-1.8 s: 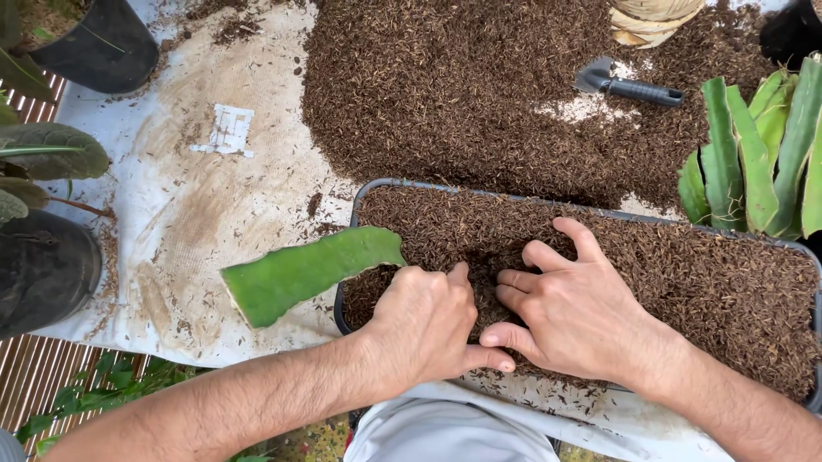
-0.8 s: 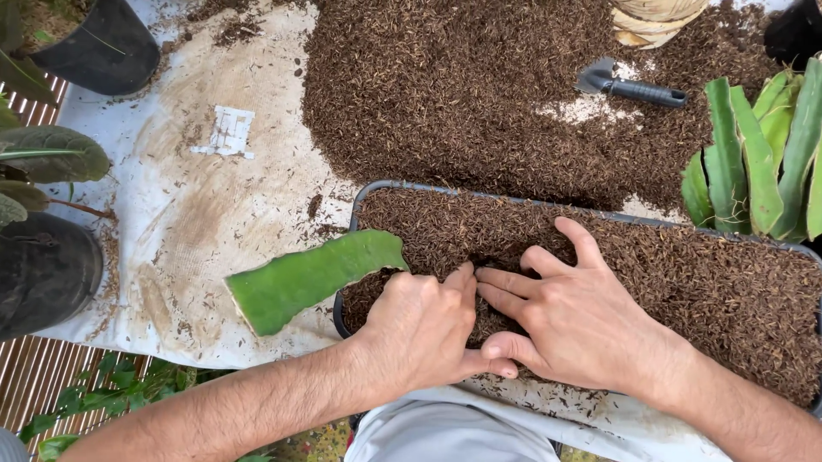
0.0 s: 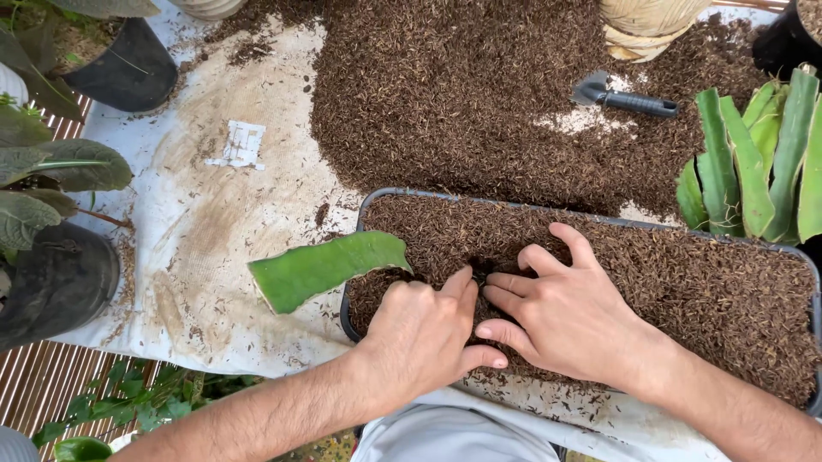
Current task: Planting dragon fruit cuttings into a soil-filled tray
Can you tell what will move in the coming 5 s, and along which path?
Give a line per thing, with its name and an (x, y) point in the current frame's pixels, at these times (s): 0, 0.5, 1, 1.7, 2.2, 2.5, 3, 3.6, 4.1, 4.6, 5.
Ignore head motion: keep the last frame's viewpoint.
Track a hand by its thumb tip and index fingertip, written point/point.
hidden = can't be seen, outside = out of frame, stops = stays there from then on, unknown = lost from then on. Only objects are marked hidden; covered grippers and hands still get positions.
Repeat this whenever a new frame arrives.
dragon fruit cutting with thin roots: (748, 164) (748, 164) (748, 164) (771, 142) (790, 64) (736, 52) (611, 175) (529, 265) stops
broad green dragon fruit cutting: (326, 267) (326, 267) (326, 267) (326, 267) (326, 267) (326, 267) (326, 267) (326, 267) (349, 256) (396, 250) (396, 247)
left hand: (508, 363)/(464, 285) (594, 294)/(564, 271) (802, 171)/(760, 171) (785, 123)/(741, 124) outside/(757, 28) (762, 60)/(755, 62) (571, 248)/(575, 173) (497, 338)/(478, 274) (401, 268)/(394, 226) (387, 278)/(403, 267) (406, 270)/(406, 259)
right hand: (476, 331)/(498, 299) (621, 270)/(618, 245) outside (748, 170)/(795, 151) (769, 122)/(807, 93) (709, 142)/(739, 103) (576, 230)/(616, 170) (514, 282)/(516, 257) (523, 278)/(522, 251) stops

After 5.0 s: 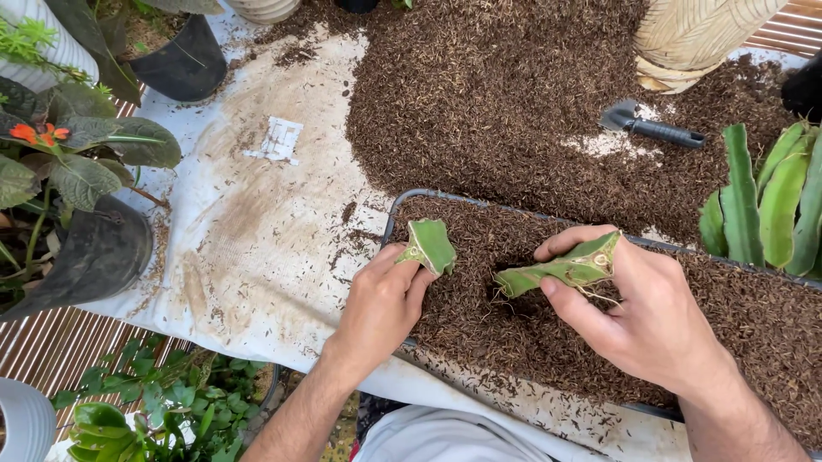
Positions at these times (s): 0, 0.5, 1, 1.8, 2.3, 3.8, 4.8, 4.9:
dragon fruit cutting with thin roots: (563, 269) (572, 274) (569, 276) (574, 268) (595, 252) (569, 265) (575, 255) (571, 252)
left hand: (432, 271)/(433, 261) (508, 349)/(505, 308) (527, 327)/(506, 261) (523, 319)/(508, 264) (559, 296)/(572, 222) (549, 285)/(553, 240) (552, 279)/(555, 243) (551, 276)/(553, 239)
right hand: (549, 285)/(554, 263) (559, 292)/(561, 266) (553, 298)/(556, 270) (561, 292)/(549, 251) (578, 277)/(576, 248) (588, 315)/(554, 243) (587, 327)/(563, 300) (571, 325)/(550, 301)

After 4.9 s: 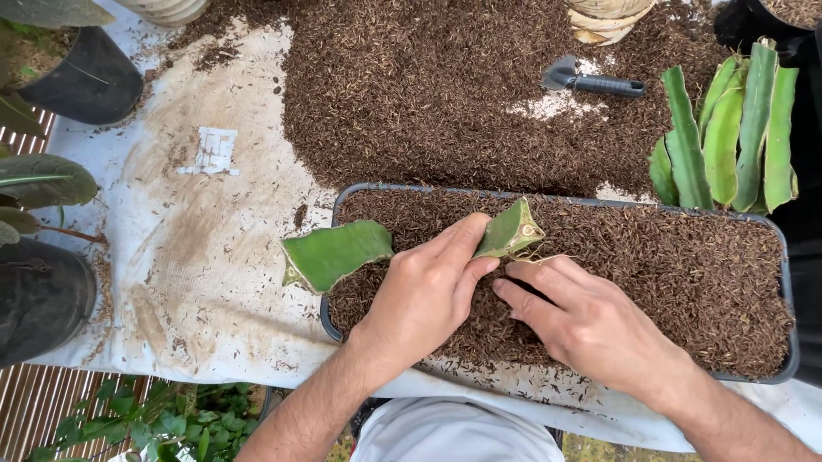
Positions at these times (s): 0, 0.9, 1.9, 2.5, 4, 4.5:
dragon fruit cutting with thin roots: (506, 232) (507, 229) (505, 248) (505, 249) (489, 256) (486, 257)
left hand: (491, 259)/(489, 220) (492, 259)/(482, 216) (433, 320)/(457, 288) (448, 315)/(450, 298) (433, 310)/(449, 257) (462, 284)/(452, 239)
right hand: (523, 303)/(499, 282) (489, 309)/(473, 307) (492, 278)/(497, 240) (494, 278)/(501, 250) (485, 283)/(488, 259) (478, 287)/(482, 259)

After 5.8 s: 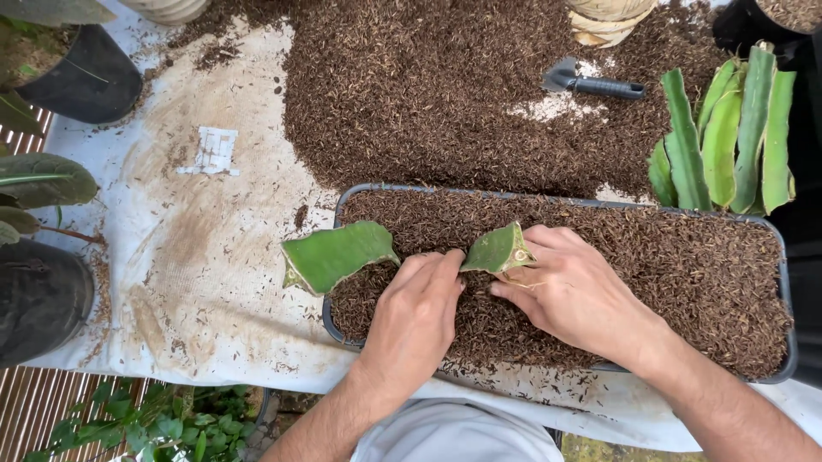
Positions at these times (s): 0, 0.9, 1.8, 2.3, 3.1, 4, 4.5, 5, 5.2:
broad green dragon fruit cutting: (338, 255) (338, 255) (338, 255) (345, 258) (361, 268) stops
left hand: (461, 281)/(460, 250) (461, 320)/(455, 282) (444, 343)/(442, 309) (389, 278)/(381, 267) (380, 276)/(378, 255) (368, 284)/(374, 228) (368, 283)/(386, 234) (371, 287)/(391, 234) (368, 287)/(382, 224)
right hand: (495, 294)/(498, 272) (479, 329)/(473, 291) (485, 376)/(461, 332) (420, 235)/(390, 210) (401, 254)/(383, 240) (404, 241)/(373, 230) (421, 235)/(396, 226) (449, 245)/(419, 240) (430, 248)/(399, 244)

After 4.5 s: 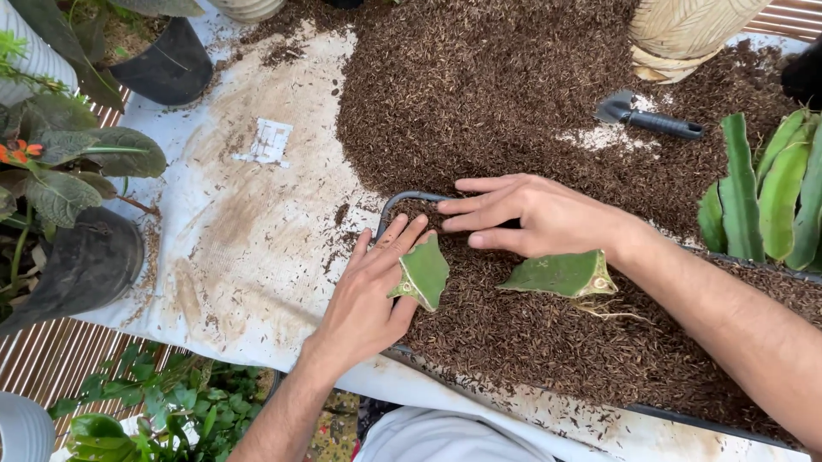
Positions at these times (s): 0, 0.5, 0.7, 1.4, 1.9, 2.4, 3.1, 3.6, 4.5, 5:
left hand: (409, 284)/(433, 239) (410, 289)/(437, 240) (408, 288)/(431, 229) (412, 324)/(419, 320) (505, 335)/(502, 292) (500, 340)/(507, 304) (506, 350)/(514, 310) (517, 347)/(518, 301) (522, 343)/(519, 300) (500, 347)/(500, 307)
right hand: (468, 244)/(444, 232) (492, 258)/(462, 249) (476, 258)/(445, 250) (532, 266)/(492, 243) (529, 298)/(490, 263) (560, 306)/(514, 260) (556, 329)/(539, 273) (548, 340)/(539, 298) (562, 278)/(517, 235) (576, 307)/(550, 257)

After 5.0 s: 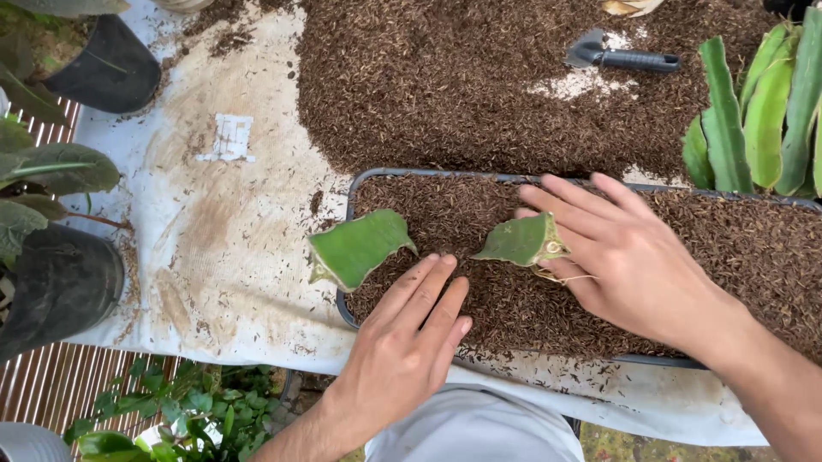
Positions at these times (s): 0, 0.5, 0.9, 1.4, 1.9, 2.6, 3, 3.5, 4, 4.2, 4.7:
left hand: (470, 322)/(466, 280) (420, 314)/(419, 286) (405, 320)/(416, 298) (403, 323)/(405, 303) (435, 337)/(433, 317) (460, 310)/(456, 281) (470, 323)/(463, 289) (471, 318)/(463, 287) (486, 301)/(469, 283) (485, 302)/(467, 286) (484, 302)/(475, 265)
right hand: (550, 270)/(515, 222) (419, 358)/(427, 260) (414, 335)/(425, 250) (437, 361)/(419, 300) (472, 361)/(450, 309) (493, 328)/(465, 287) (508, 331)/(489, 293) (514, 330)/(498, 292) (504, 301)/(507, 246) (502, 301)/(506, 252) (505, 326)/(501, 268)

